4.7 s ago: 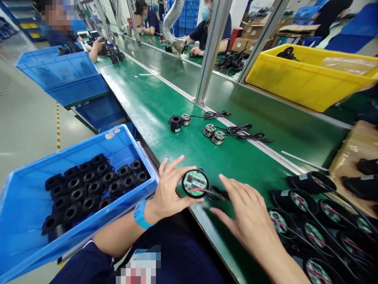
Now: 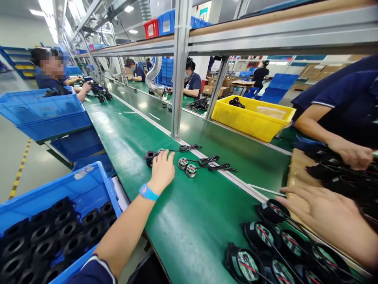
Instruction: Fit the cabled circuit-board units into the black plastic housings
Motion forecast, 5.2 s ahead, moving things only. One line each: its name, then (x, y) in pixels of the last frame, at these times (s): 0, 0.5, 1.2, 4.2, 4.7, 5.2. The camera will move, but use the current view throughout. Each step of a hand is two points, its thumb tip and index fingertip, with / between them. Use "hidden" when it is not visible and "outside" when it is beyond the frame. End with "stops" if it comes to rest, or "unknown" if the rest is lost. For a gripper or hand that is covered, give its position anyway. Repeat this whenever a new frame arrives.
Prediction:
black plastic housing: (150, 159) (158, 183) (167, 234) (162, 237) (167, 248) outside
cabled circuit-board unit: (191, 170) (190, 169) (191, 239) (162, 236) (169, 247) outside
left hand: (172, 165)/(174, 154) (161, 190)/(155, 177) (175, 263)/(173, 222) (176, 265)/(169, 222) (178, 281)/(170, 230) outside/(174, 253)

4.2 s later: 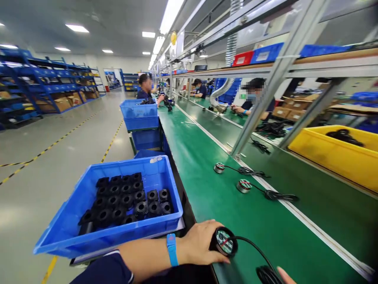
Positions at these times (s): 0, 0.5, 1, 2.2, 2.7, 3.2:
black plastic housing: (223, 242) (233, 254) outside hidden hidden hidden
cabled circuit-board unit: (224, 241) (235, 255) outside hidden hidden hidden
left hand: (243, 278)/(230, 233) outside/(237, 240) outside/(257, 258) (253, 275)/(259, 243) (199, 211)/(196, 197) (157, 211)/(169, 200)

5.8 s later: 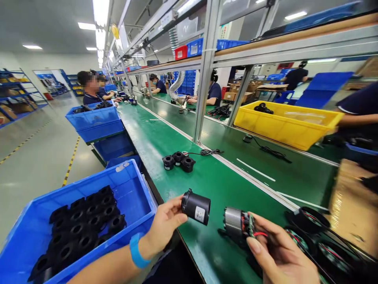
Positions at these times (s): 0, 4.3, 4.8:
cabled circuit-board unit: (238, 225) (198, 225) (198, 231)
black plastic housing: (196, 207) (197, 225) (197, 230)
left hand: (186, 213)/(189, 202) (205, 247)/(196, 213) (204, 247)/(199, 221)

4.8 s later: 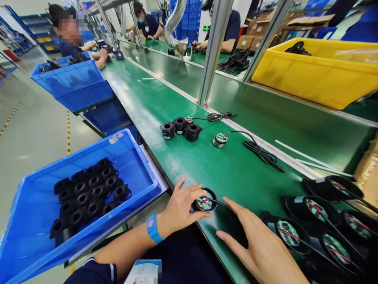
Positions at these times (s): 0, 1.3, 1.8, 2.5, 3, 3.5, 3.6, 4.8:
black plastic housing: (192, 132) (192, 132) (192, 132) (194, 131) (186, 158) stops
cabled circuit-board unit: (220, 140) (220, 140) (220, 140) (219, 139) (214, 165) (210, 198) (209, 204) (211, 208)
left hand: (211, 217)/(206, 193) (213, 211)/(210, 178) unknown

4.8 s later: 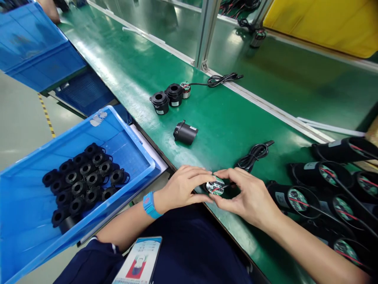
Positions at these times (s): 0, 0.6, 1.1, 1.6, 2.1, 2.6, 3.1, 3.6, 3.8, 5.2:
black plastic housing: (185, 133) (191, 152) (197, 180) (196, 183) (176, 158) (190, 160) (194, 163) (196, 170) (204, 181) hidden
cabled circuit-board unit: (215, 185) (244, 173) (230, 186) (202, 183) (175, 157) (189, 160) (194, 165) (197, 170) (204, 182) hidden
left hand: (214, 204)/(215, 179) (199, 162)/(189, 139) (206, 196)/(199, 167) (210, 200)/(203, 169) (192, 172)/(176, 144) (202, 174)/(190, 150) (204, 177)/(193, 151) (206, 184)/(195, 155) (209, 195)/(202, 162) unknown
right hand: (213, 191)/(216, 179) (243, 181)/(254, 164) (228, 192)/(238, 171) (209, 193)/(208, 174) (230, 178)/(227, 169) (242, 186)/(240, 170) (258, 189)/(252, 172) (239, 185)/(240, 171) (227, 200)/(240, 160) outside

